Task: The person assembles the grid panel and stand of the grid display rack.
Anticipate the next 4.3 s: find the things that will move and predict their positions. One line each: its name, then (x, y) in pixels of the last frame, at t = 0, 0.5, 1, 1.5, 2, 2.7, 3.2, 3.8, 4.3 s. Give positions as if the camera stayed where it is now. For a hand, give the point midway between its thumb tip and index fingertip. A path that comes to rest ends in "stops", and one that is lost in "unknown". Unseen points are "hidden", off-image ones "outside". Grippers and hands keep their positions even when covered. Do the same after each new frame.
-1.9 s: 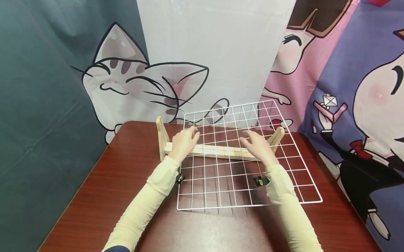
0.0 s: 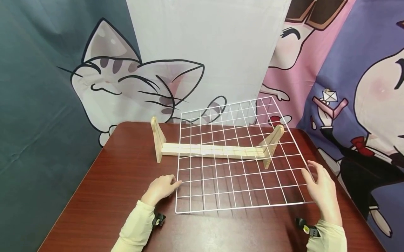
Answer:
white wire grid panel: (236, 150) (236, 150) (236, 150) (235, 146) (235, 142) (237, 135) (238, 131) stops
left hand: (177, 186) (178, 197) (179, 198) (178, 196) (179, 195) (176, 185) (175, 181) stops
right hand: (308, 167) (308, 175) (310, 176) (312, 177) (315, 175) (315, 177) (315, 177) (317, 180) (315, 182)

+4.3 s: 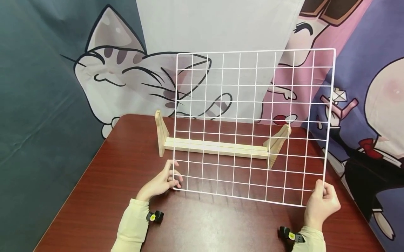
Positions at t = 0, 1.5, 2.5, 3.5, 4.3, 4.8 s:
white wire grid panel: (246, 127) (242, 121) (240, 107) (242, 92) (243, 83) (246, 79)
left hand: (176, 175) (171, 169) (166, 159) (162, 151) (158, 144) (158, 141)
right hand: (321, 183) (310, 179) (307, 176) (306, 170) (303, 163) (304, 160)

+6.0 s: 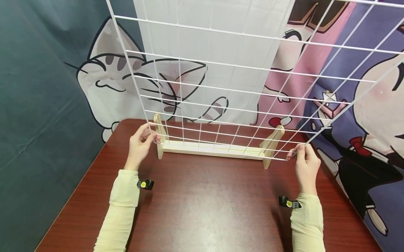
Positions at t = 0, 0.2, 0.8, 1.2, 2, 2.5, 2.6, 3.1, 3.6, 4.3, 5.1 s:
white wire grid panel: (237, 72) (238, 71) (238, 66) (234, 62) (234, 56) (235, 52) (234, 52) (234, 51) (231, 51) (230, 52) (231, 56)
left hand: (154, 129) (155, 128) (155, 124) (153, 120) (151, 111) (152, 104) (152, 103) (153, 97) (153, 99) stops
right hand: (298, 147) (299, 146) (302, 140) (302, 133) (299, 124) (301, 118) (301, 117) (298, 113) (293, 112) (289, 113) (286, 115)

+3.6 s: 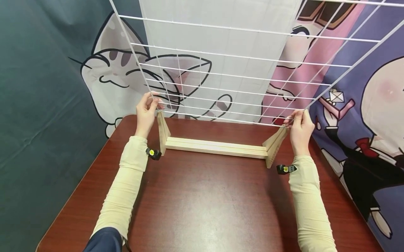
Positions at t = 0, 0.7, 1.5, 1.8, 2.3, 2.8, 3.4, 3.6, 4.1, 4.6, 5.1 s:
white wire grid panel: (236, 48) (235, 49) (236, 53) (236, 54) (233, 59) (232, 62) (232, 64) stops
left hand: (156, 96) (158, 98) (158, 98) (157, 99) (160, 103) (161, 104) (161, 106) stops
right hand: (298, 112) (294, 112) (291, 114) (291, 115) (292, 116) (290, 116) stops

